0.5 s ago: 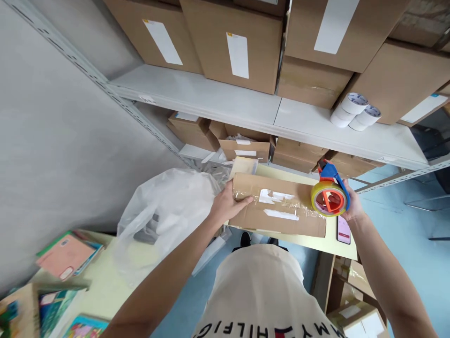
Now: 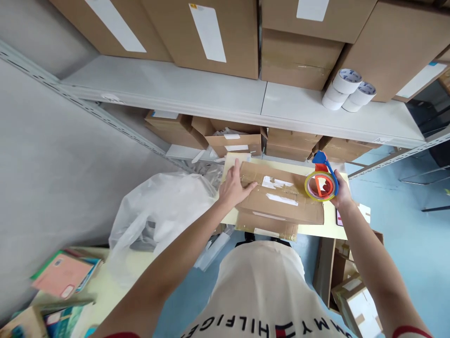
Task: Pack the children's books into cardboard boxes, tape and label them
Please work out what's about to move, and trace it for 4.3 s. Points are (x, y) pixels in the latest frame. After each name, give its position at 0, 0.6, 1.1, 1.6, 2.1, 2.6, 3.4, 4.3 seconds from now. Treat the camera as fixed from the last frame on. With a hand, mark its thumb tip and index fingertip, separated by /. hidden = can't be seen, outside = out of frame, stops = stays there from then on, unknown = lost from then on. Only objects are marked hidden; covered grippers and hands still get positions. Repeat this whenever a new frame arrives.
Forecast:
blue and orange tape dispenser: (322, 179) (318, 184) (305, 189) (306, 190) (310, 191) (306, 193) (334, 194) (335, 204)
left hand: (254, 183)/(239, 162) (271, 218)/(270, 184) (279, 202)/(274, 181) (291, 182)/(285, 186) (233, 179)/(229, 179) (236, 183)/(225, 169) (263, 209)/(262, 170) (312, 225)/(315, 200)
right hand: (333, 169)/(322, 175) (330, 172)/(334, 186) (311, 177)/(320, 189) (311, 180)/(322, 190) (312, 182)/(327, 193) (308, 183)/(322, 195) (331, 188)/(347, 197) (329, 200)/(340, 204)

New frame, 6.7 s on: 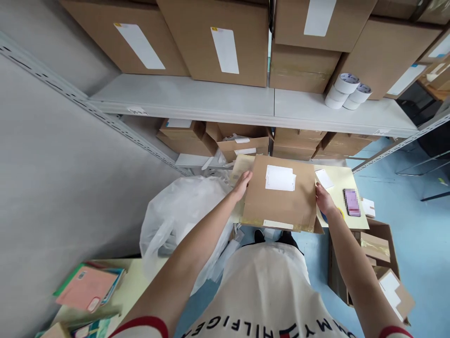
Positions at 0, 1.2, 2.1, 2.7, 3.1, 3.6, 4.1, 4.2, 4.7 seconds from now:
brown cardboard box with white labels: (281, 192) (291, 189) (290, 191) (302, 185) (298, 185) (301, 184) (301, 184) (302, 187) (295, 190)
pale yellow book in plastic wrap: (242, 167) (242, 167) (242, 167) (242, 167) (247, 168) (243, 167) (232, 139) (260, 145) (299, 187)
left hand: (252, 170)/(254, 171) (265, 202)/(254, 163) (261, 215)/(247, 180) (272, 215)/(260, 184) (236, 179)/(231, 174) (230, 172)/(229, 169) (207, 144)/(204, 139) (233, 144)/(230, 138) (292, 181)/(293, 178)

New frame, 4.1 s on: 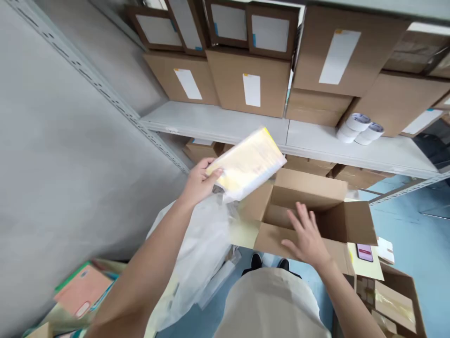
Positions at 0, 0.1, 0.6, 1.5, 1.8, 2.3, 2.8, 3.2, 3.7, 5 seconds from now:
brown cardboard box with white labels: (308, 218) (309, 221) (304, 222) (310, 219) (309, 209) (296, 203) (297, 208) (300, 208) (299, 208) (294, 210)
blue and orange tape dispenser: (342, 252) (342, 252) (342, 252) (342, 252) (342, 252) (342, 252) (342, 252) (342, 252) (341, 244) (322, 198)
pale yellow book in plastic wrap: (246, 164) (274, 174) (311, 220) (303, 218) (303, 218) hidden hidden hidden hidden hidden
left hand: (224, 170)/(222, 164) (246, 173)/(244, 166) (300, 211)/(300, 207) (267, 246)/(274, 217) (271, 233)/(270, 219) (264, 203)/(255, 192) (269, 206)/(263, 188) (288, 210)/(290, 196) (292, 215)/(288, 199) (304, 191)/(304, 198)
right hand: (285, 238)/(289, 212) (314, 236)/(330, 213) (329, 245)/(347, 227) (353, 257)/(340, 232) (347, 241)/(336, 233) (337, 189)/(334, 182) (327, 205)/(323, 200) (333, 209)/(330, 199) (337, 250)/(337, 242) (318, 187)/(325, 196)

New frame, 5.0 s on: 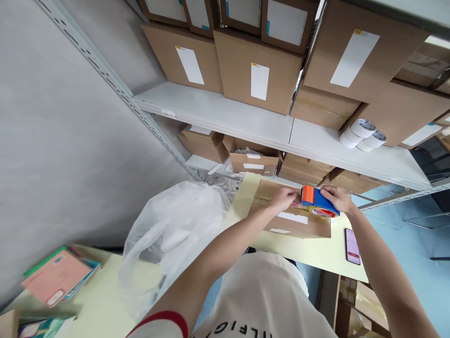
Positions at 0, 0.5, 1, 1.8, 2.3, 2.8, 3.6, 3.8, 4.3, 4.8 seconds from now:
brown cardboard box with white labels: (292, 212) (292, 212) (290, 211) (298, 206) (293, 203) (296, 204) (295, 205) (294, 202) (301, 200) (293, 199)
blue and orange tape dispenser: (319, 201) (324, 205) (322, 208) (350, 216) (344, 212) (354, 212) (335, 240) (333, 239) (323, 245) (323, 251)
left hand: (301, 192)/(301, 199) (251, 190)/(250, 198) (254, 199)/(253, 188) (279, 227)/(270, 188) (326, 235)/(324, 204) (329, 241)/(324, 214) (293, 201)/(275, 185) (296, 192)/(273, 179) (283, 197)/(270, 181) (260, 204)/(259, 202)
right hand: (317, 190)/(322, 199) (320, 195)/(328, 205) (317, 198)/(325, 206) (342, 208)/(349, 216) (344, 206)/(347, 216) (332, 208)/(331, 211) (333, 248)/(331, 238) (329, 247)/(328, 239) (319, 247)/(321, 237) (318, 210)/(321, 193)

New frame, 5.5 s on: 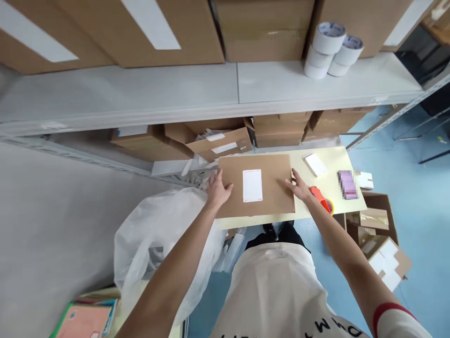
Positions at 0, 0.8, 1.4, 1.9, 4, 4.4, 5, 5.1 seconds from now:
brown cardboard box with white labels: (255, 186) (289, 174) (299, 181) (282, 188) (277, 171) (271, 173) stops
blue and orange tape dispenser: (321, 200) (325, 199) (322, 195) (311, 215) hidden (299, 226) (313, 222) (322, 222)
left hand: (232, 185)/(223, 170) (310, 176)/(308, 166) (315, 184)/(313, 186) (292, 180)/(288, 180) (293, 183)/(295, 170) (294, 178)/(296, 165) stops
right hand: (289, 186)/(293, 173) (328, 208)/(326, 211) (327, 197)/(317, 207) (314, 212)/(305, 224) unknown

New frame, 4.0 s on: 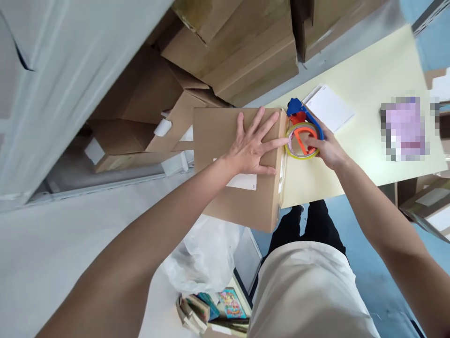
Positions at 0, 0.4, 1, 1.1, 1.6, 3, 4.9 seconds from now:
brown cardboard box with white labels: (239, 167) (234, 172) (233, 170) (233, 171) (235, 191) (244, 185) (249, 196)
blue and orange tape dispenser: hidden (306, 218) (327, 212) (342, 214) (343, 176) (358, 143) (341, 234)
left hand: (282, 170)/(285, 142) (282, 162)/(285, 131) (278, 162)/(282, 131) (278, 162)/(281, 131) (278, 203)/(286, 172) (301, 129)/(301, 131) (263, 149)/(258, 141)

